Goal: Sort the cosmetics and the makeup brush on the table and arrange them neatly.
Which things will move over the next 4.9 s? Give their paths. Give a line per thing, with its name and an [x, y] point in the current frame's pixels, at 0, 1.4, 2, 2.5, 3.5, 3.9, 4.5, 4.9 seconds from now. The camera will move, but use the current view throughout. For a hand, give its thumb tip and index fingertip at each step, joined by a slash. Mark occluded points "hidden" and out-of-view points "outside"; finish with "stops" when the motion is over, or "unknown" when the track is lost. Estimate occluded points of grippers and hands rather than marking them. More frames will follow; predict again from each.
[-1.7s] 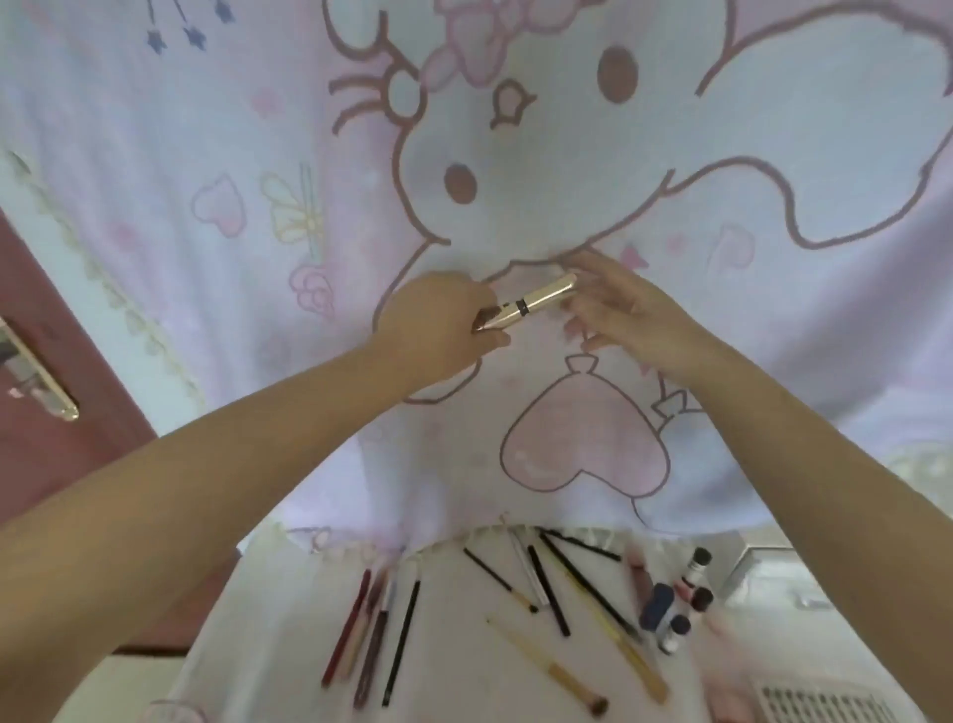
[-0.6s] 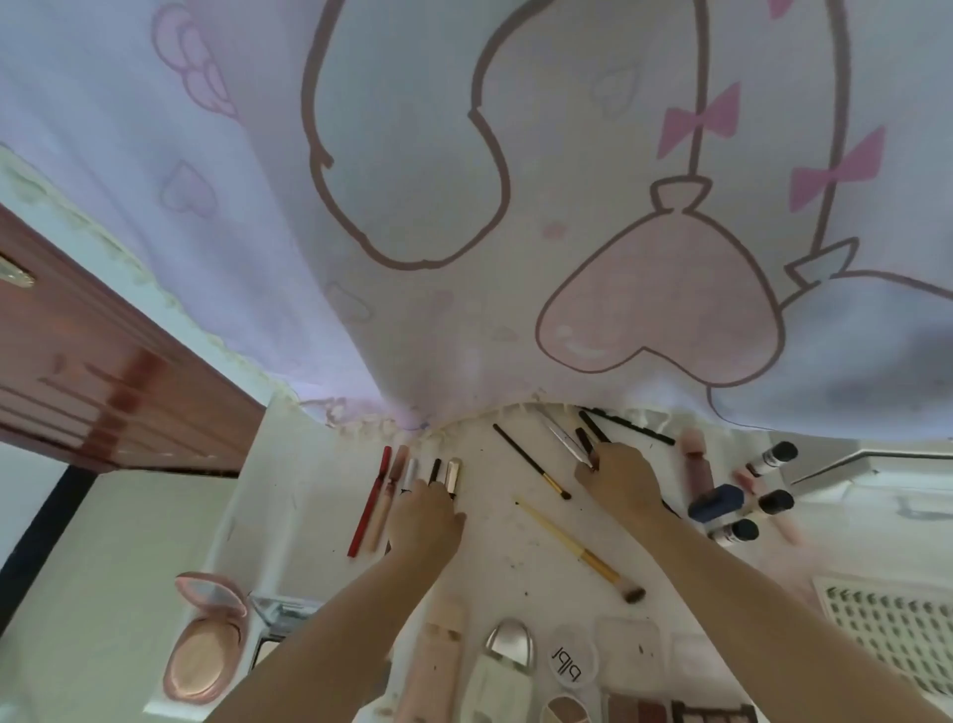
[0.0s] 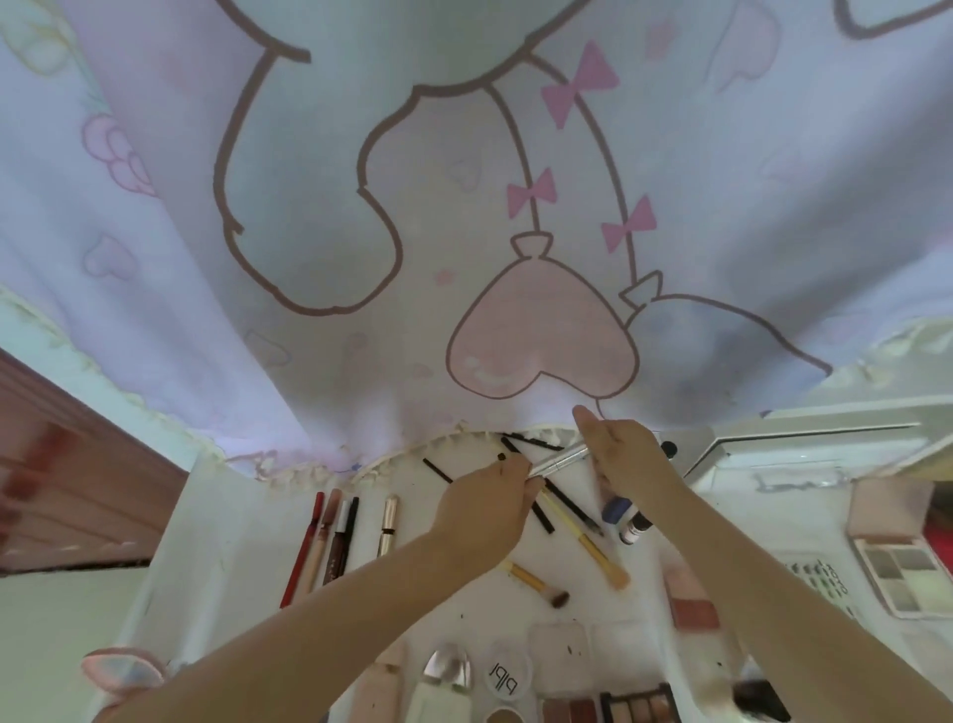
slim silver cosmetic tube: [557, 461] [493, 475] [439, 484] [391, 505] [399, 488] stops
small black brush with gold ferrule: [439, 471] [439, 471] [439, 471] [439, 471] [451, 474] [451, 489] [450, 507] [436, 517]
yellow brush with dark angled bristles: [521, 574] [521, 574] [521, 574] [505, 563] [530, 536] [493, 521] [464, 526] [464, 526]
black eyeliner pen: [539, 514] [539, 514] [539, 514] [539, 514] [539, 514] [539, 514] [519, 486] [507, 493]
left hand: [537, 468]/[522, 475] [471, 455]/[466, 470] [432, 489]/[428, 521] [391, 521]/[383, 543] [454, 505]/[469, 488] [447, 501]/[440, 488] [451, 522]/[447, 515] [471, 529]/[464, 478]
right hand: [572, 405]/[606, 450] [520, 435]/[509, 412] [493, 466]/[464, 436] [521, 580]/[534, 570] [544, 528]/[536, 532] [503, 515]/[507, 512] [542, 513]/[540, 501] [536, 505]/[530, 508]

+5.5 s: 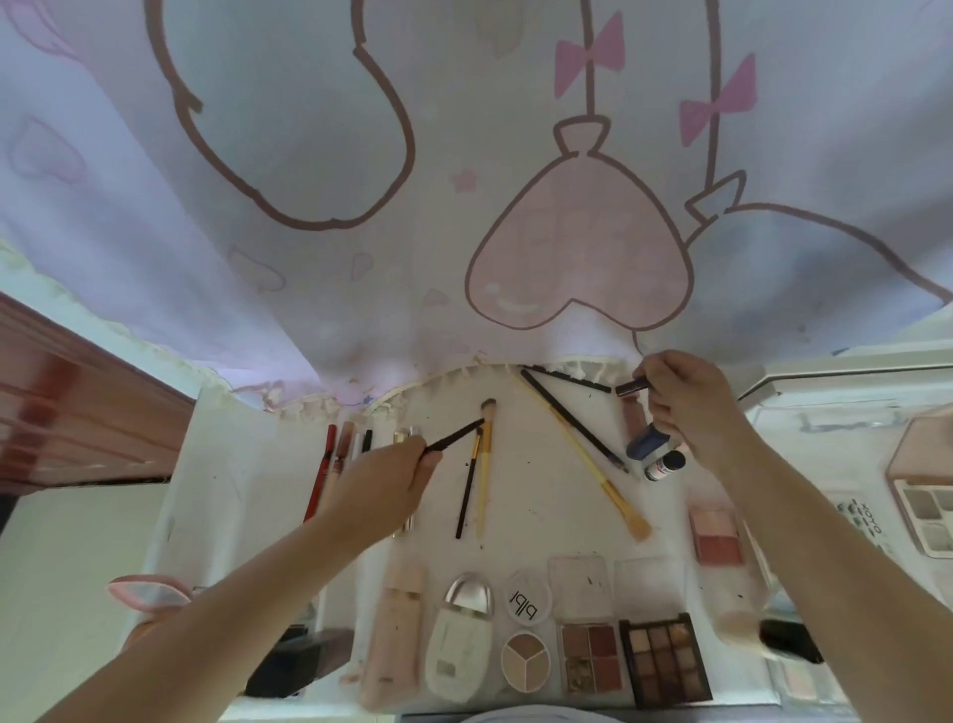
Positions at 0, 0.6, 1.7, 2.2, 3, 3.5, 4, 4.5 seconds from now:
small black brush with gold ferrule: [468, 486] [468, 486] [468, 486] [468, 486] [481, 421] [481, 429] [461, 502] [461, 502]
black eyeliner pen: [451, 437] [487, 483] [436, 462] [446, 455] [427, 523] stops
yellow brush with fluffy peach bristles: [609, 487] hidden [578, 459] [524, 476] [514, 472] [514, 472] [508, 541] [491, 468]
thin yellow detail brush: [546, 404] [546, 404] [546, 404] [546, 404] [532, 380] [549, 466] [556, 476] [532, 463]
left hand: [440, 437]/[423, 456] [471, 487]/[457, 503] [434, 465]/[423, 474] [439, 468]/[428, 468] [482, 484]/[468, 471] [490, 488]/[472, 473] [524, 491]/[510, 490] [495, 441]/[482, 442]
right hand: [648, 361]/[640, 380] [532, 436]/[526, 459] [604, 478]/[596, 468] [576, 537]/[553, 514] [551, 408]/[543, 395] [580, 464]/[570, 463] [575, 466]/[569, 456] [561, 498]/[553, 478]

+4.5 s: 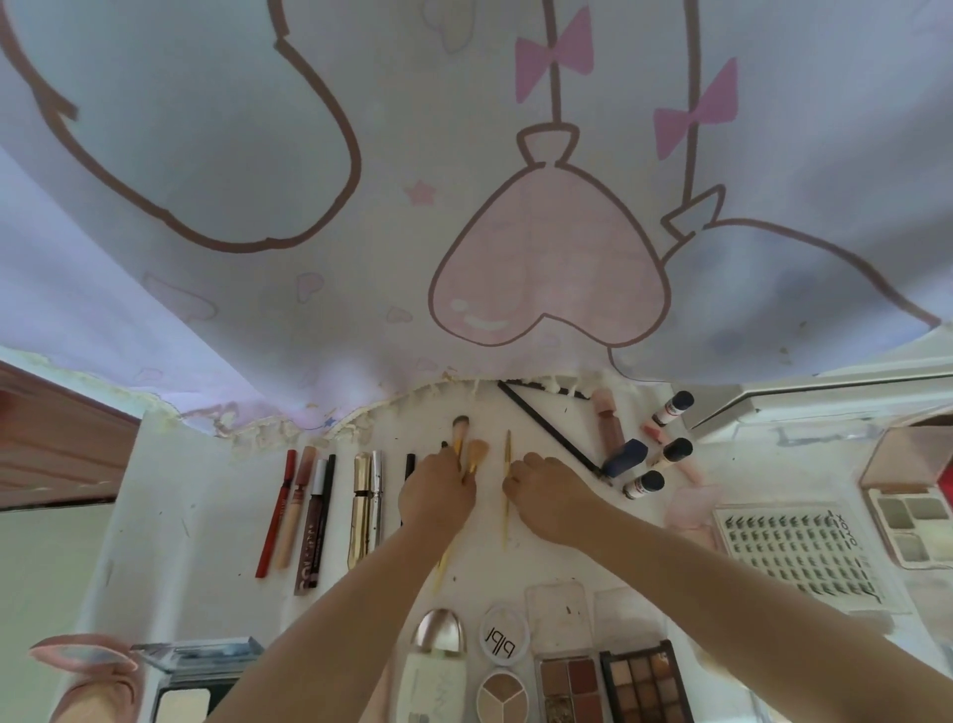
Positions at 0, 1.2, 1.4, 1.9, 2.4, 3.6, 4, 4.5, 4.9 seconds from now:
yellow brush with fluffy peach bristles: [462, 499] [448, 544] stops
long black makeup pencil: [554, 432] [485, 484] [483, 498] [403, 476] [429, 508] [370, 508] [386, 495] [352, 557] [352, 557]
slim dark brown eyebrow pen: [552, 389] [552, 389] [552, 389] [552, 389] [552, 389] [552, 389] [538, 388] [531, 412] [530, 469]
left hand: [467, 464]/[453, 464] [484, 480]/[474, 486] [494, 465]/[471, 451] [399, 442]/[391, 444] [426, 485]/[416, 484] [385, 484]/[372, 489] [389, 490]/[377, 495] [435, 453]/[428, 430] [492, 466]/[499, 455]
right hand: [538, 521]/[529, 501] [512, 480]/[521, 492] [528, 489]/[561, 520] [575, 435]/[597, 450] [526, 436]/[520, 434] [534, 461]/[532, 431] [564, 411]/[556, 394] [558, 426]/[561, 431] [552, 440]/[540, 448]

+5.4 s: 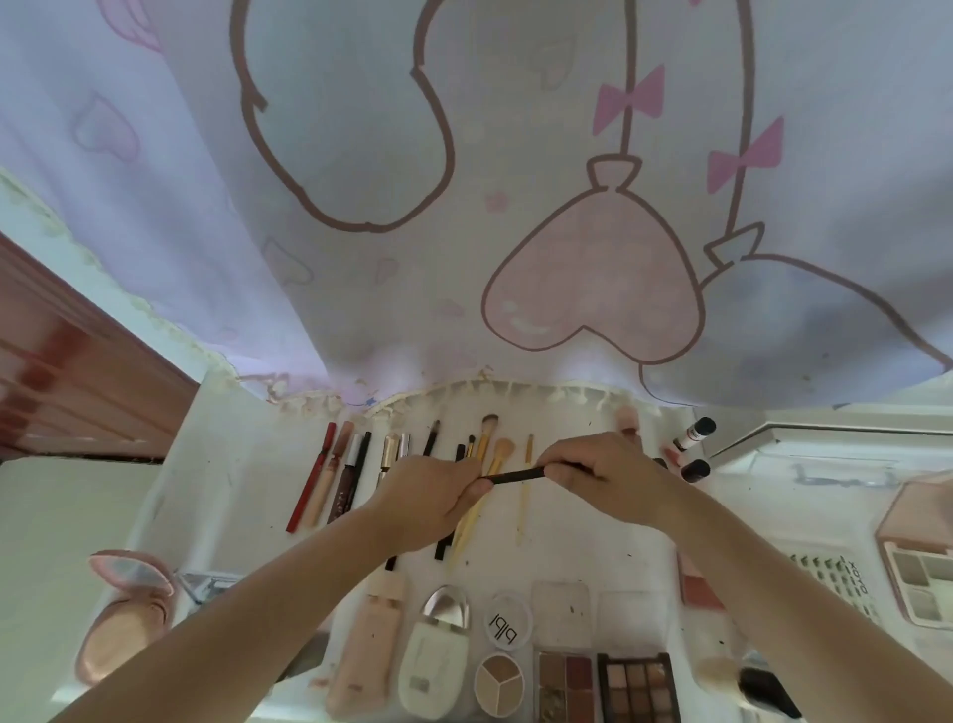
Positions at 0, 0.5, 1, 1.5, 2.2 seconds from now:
slim dark brown eyebrow pen: [518, 476] [496, 478] [475, 490] [475, 493] [430, 468]
left hand: [492, 482]/[471, 477] [468, 464]/[436, 480] [453, 473]/[427, 495] [453, 485]/[455, 485] [425, 494]/[418, 496]
right hand: [540, 460]/[524, 469] [572, 430]/[553, 437] [539, 444]/[517, 446] [513, 458]/[497, 453] [547, 471]/[534, 463]

